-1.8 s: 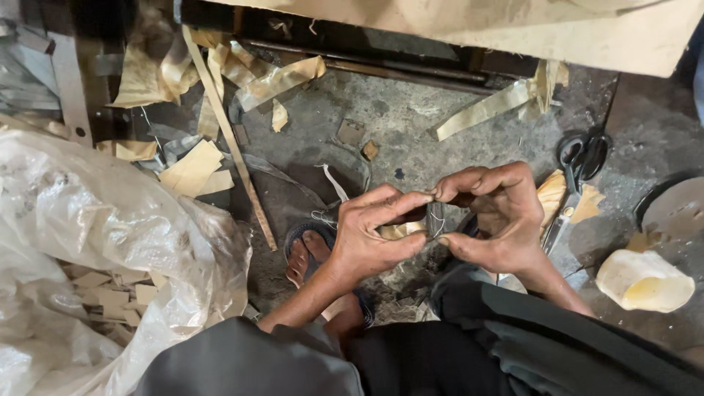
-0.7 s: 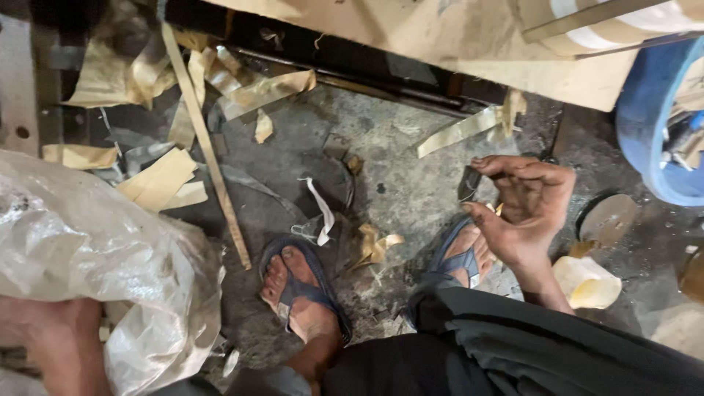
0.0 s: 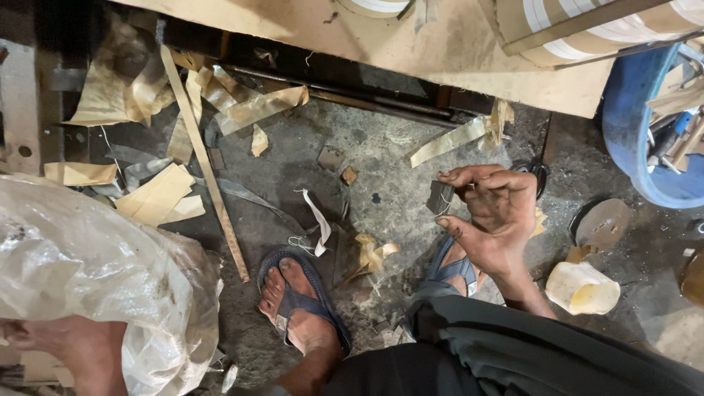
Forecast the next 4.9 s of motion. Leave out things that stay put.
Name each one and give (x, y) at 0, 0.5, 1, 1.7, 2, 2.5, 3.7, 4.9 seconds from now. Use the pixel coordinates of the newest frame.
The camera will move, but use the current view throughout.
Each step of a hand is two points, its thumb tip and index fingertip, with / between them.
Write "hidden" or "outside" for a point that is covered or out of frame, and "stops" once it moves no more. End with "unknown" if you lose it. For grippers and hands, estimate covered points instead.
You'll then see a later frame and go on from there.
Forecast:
small stack of cardboard squares: (440, 198) (442, 199) (441, 200) hidden hidden hidden (428, 189) (413, 208)
small bunch of cardboard squares: hidden hidden hidden hidden (76, 304) (77, 290) (406, 179) (385, 203)
left hand: (124, 273)/(45, 263) (121, 271)/(33, 266) (112, 273)/(3, 279) (95, 258)/(19, 257) (86, 288)/(6, 297) (96, 289)/(45, 282) (415, 183)/(418, 158) (400, 221)/(397, 189)

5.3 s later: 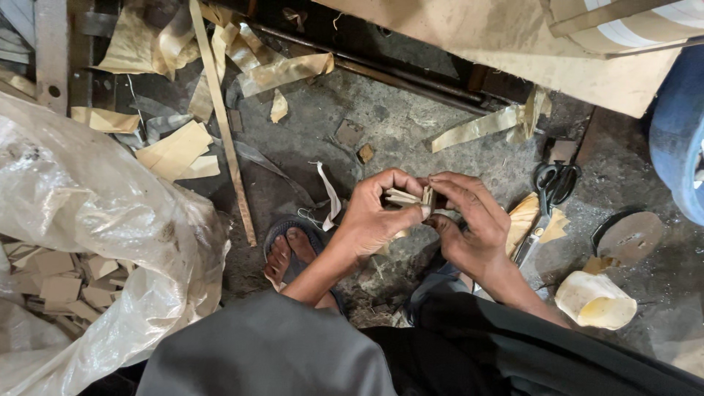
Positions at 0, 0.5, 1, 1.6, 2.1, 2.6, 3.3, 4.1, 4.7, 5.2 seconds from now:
small stack of cardboard squares: (429, 202) (434, 195) (434, 194) (435, 196) (431, 199) (432, 201) (437, 204) (415, 207) (396, 210) (381, 211)
small bunch of cardboard squares: (403, 198) (406, 198) (393, 191) (407, 202) (400, 200) (402, 204) (418, 196) (391, 208) hidden hidden
left hand: (424, 210)/(418, 195) (431, 215)/(434, 179) (422, 189)/(417, 189) (435, 212)/(423, 203) (430, 223)/(415, 202) (428, 210)/(423, 197) (419, 205)/(427, 183) (385, 215)/(386, 214) (358, 191)/(352, 188) (369, 215)/(369, 192)
right hand: (426, 212)/(434, 180) (426, 216)/(439, 178) (436, 207)/(447, 171) (430, 212)/(433, 177) (428, 209)/(430, 178) (419, 221)/(430, 184) (441, 213)/(439, 181) (416, 222)/(426, 190) (368, 230)/(376, 194) (559, 270)/(623, 260)

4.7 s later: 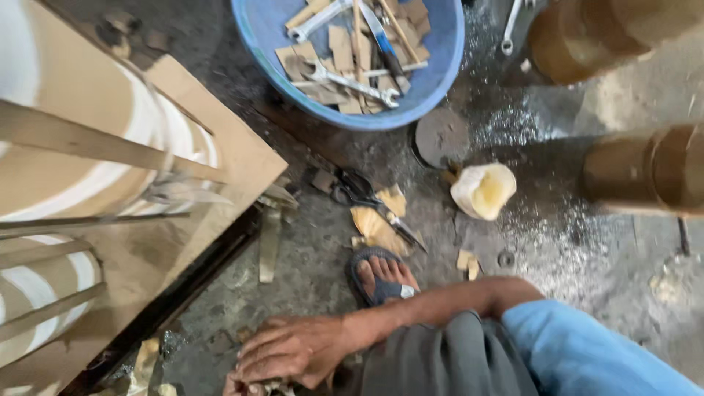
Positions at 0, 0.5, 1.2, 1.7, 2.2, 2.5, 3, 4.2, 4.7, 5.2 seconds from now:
white plastic glue tub: (484, 190) (484, 190) (336, 252) (246, 303) stops
small stack of cardboard squares: (286, 343) (285, 352) (253, 379) outside (242, 382) (234, 392) outside (250, 347) (261, 371) (259, 381)
small bunch of cardboard squares: hidden hidden (258, 386) outside (246, 395) outside outside hidden (277, 368) (268, 382)
left hand: (265, 356)/(262, 358) (278, 369)/(268, 350) (278, 376)/(241, 347) outside/(231, 365) (247, 392)/(241, 384) outside/(243, 384) (262, 395)/(253, 395) (292, 353)/(278, 341) (281, 358)/(280, 353) (273, 370)/(276, 359)
right hand: (281, 387)/(243, 379) (420, 220)/(426, 177) (364, 264)/(317, 239) (283, 394)/outside (277, 381)/(241, 360) (265, 388)/(228, 370) outside/(231, 388) (280, 339)/(248, 321) (296, 351)/(254, 345) (291, 367)/(248, 361)

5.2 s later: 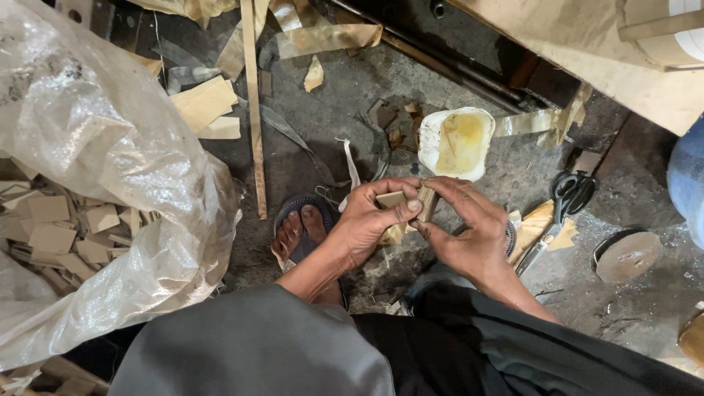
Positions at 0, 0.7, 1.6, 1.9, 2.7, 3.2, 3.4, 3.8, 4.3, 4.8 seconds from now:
small stack of cardboard squares: (426, 204) (423, 208) (455, 151) (472, 160) (615, 141) (657, 97) (653, 93) (639, 89) stops
small bunch of cardboard squares: (392, 200) (388, 206) (366, 182) (355, 185) (359, 184) (360, 187) (363, 189) (404, 190) (400, 187) (397, 184)
left hand: (416, 205)/(414, 199) (423, 221)/(410, 211) (394, 187)/(392, 185) (383, 188)/(380, 187) (383, 186)/(380, 185) (384, 189)/(382, 187) (387, 190)/(384, 191) (391, 180)/(414, 165) (381, 167)/(401, 144) (86, 181)/(23, 143)
right hand: (421, 221)/(429, 179) (423, 220)/(424, 185) (463, 155)/(463, 143) (479, 174)/(481, 159) (605, 168)/(625, 157) (651, 134)/(667, 114) (647, 128)/(662, 108) (537, 194)/(529, 186) (412, 189)/(397, 170) (404, 187)/(404, 172)

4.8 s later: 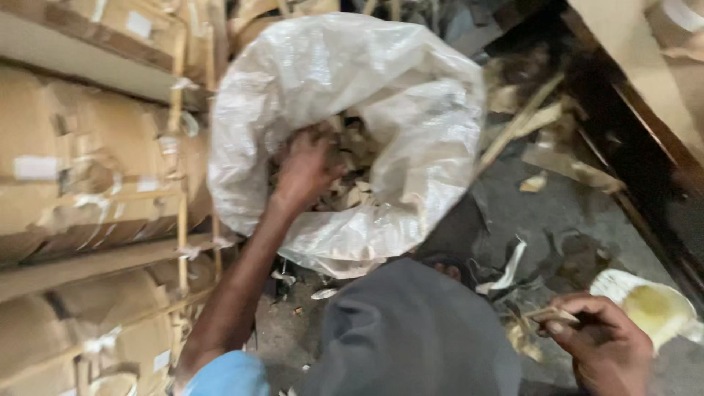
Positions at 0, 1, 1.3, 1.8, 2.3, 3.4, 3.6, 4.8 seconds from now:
small bunch of cardboard squares: (552, 317) (650, 378) (672, 380) (556, 352) (558, 322) (557, 315) (555, 315) (531, 328)
heap of loose cardboard squares: (328, 148) (289, 158) (524, 286) (543, 248) stops
left hand: (339, 163)/(332, 125) (318, 179)/(302, 148) (512, 317)/(537, 263) (497, 245)/(496, 226) (539, 316)/(550, 311) (533, 312)/(540, 303) (532, 321)/(535, 311) (495, 288)/(511, 280)
right hand: (557, 325)/(568, 312) (646, 384)/(665, 379) (670, 388)/(694, 386) (559, 359)/(572, 346) (565, 333)/(584, 324) (569, 319)/(572, 315) (564, 321)/(574, 321) (521, 334)/(537, 308)

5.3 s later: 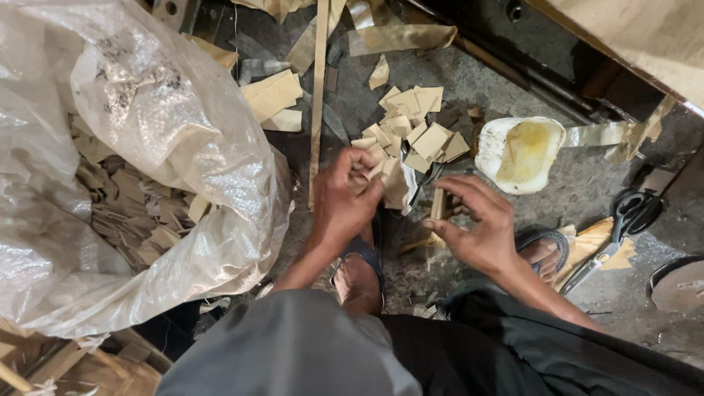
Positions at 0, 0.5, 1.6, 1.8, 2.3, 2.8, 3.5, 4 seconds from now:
small bunch of cardboard squares: (438, 206) (424, 199) (437, 213) (432, 214) (438, 208) (435, 201) (445, 199) (474, 218)
left hand: (382, 179)/(374, 165) (419, 206)/(414, 194) (433, 223)/(420, 210) (430, 225)/(419, 211) (379, 173)/(375, 151) (368, 168)/(373, 142) (432, 210)/(427, 198) (461, 227)/(452, 213)
right hand: (428, 220)/(435, 185) (432, 220)/(433, 183) (432, 227)/(434, 195) (430, 226)/(430, 196) (426, 223)/(436, 188) (424, 220)/(435, 181) (438, 215)/(452, 177) (469, 230)/(481, 195)

